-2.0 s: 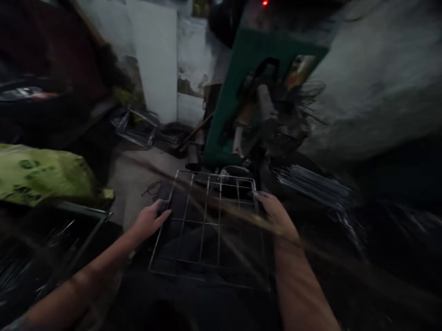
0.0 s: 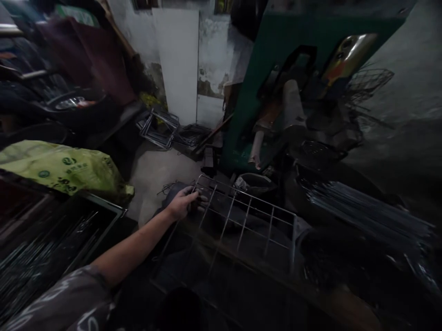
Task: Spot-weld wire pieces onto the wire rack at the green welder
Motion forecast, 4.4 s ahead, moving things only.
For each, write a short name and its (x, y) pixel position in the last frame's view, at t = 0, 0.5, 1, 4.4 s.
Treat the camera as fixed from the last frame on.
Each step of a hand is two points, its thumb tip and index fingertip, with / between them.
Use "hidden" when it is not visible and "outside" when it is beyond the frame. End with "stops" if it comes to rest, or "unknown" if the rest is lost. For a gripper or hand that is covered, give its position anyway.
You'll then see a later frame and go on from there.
wire grid rack: (228, 244) (225, 240) (223, 245) (246, 223)
small U-shaped wire piece: hidden hidden (237, 204) (245, 184)
left hand: (199, 194)/(199, 193) (196, 193)/(197, 193) (197, 195)/(199, 194) (216, 175)/(219, 184)

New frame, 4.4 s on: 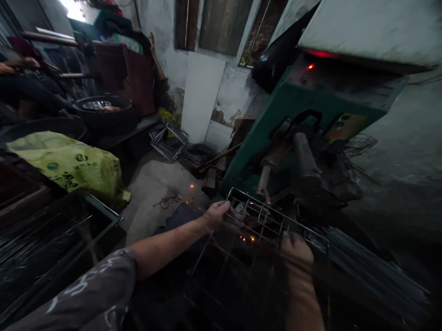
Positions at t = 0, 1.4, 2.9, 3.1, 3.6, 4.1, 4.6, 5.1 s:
wire grid rack: (254, 256) (266, 252) (254, 285) (254, 274) (254, 272) (253, 270) stops
small U-shaped wire piece: (256, 214) (273, 217) (281, 244) (274, 238) (270, 236) (268, 235) stops
left hand: (231, 201)/(231, 211) (239, 199)/(240, 209) (234, 225)/(236, 234) (231, 225)/(233, 233) (229, 226)/(231, 233) (225, 226)/(229, 233) stops
right hand: (285, 231)/(284, 234) (267, 216)/(280, 226) (331, 271)/(329, 265) (280, 236)/(277, 233) (280, 241)/(276, 234) (280, 241)/(273, 233) (279, 242)/(273, 233) (278, 238)/(274, 233)

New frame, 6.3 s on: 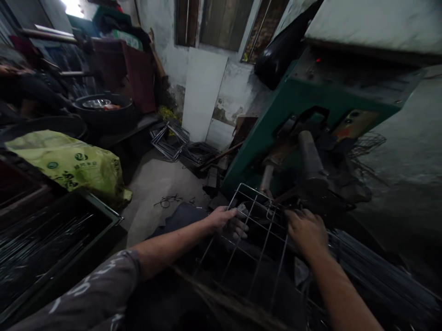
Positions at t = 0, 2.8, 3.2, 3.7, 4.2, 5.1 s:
wire grid rack: (261, 248) (253, 259) (248, 252) (248, 257) (247, 261) (259, 251)
small U-shaped wire piece: (278, 214) (258, 208) (253, 203) (253, 209) (255, 214) (267, 206)
long narrow wire piece: hidden hidden (257, 253) (252, 254) (248, 257) (254, 246)
left hand: (238, 210)/(242, 217) (206, 228)/(211, 228) (204, 227)/(207, 228) (203, 231)/(205, 233) (202, 238)/(204, 239) (216, 221)/(217, 224)
right hand: (292, 218)/(283, 212) outside/(261, 317) (254, 303)/(247, 286) outside/(231, 286) outside/(227, 293) (241, 314)/(233, 282)

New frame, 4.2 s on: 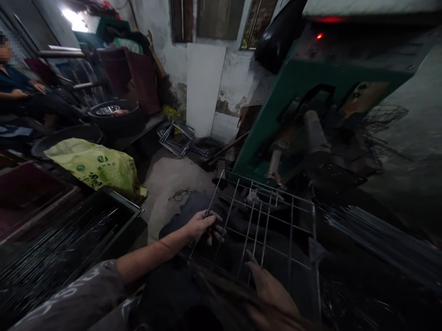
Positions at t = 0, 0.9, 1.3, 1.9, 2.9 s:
wire grid rack: (260, 235) (270, 225) (276, 218) (278, 218) (266, 161)
small U-shaped wire piece: (264, 193) (276, 185) (281, 178) (283, 177) (268, 138)
long narrow wire piece: (261, 234) (266, 224) (269, 214) (272, 212) (276, 162)
left hand: (217, 216)/(219, 219) (228, 202)/(229, 205) (235, 194)/(236, 197) (239, 193)/(239, 196) (244, 155)/(246, 156)
right hand: (249, 303)/(243, 264) (258, 280)/(248, 255) (262, 263)/(256, 242) (268, 263)/(262, 239) (286, 189)/(290, 184)

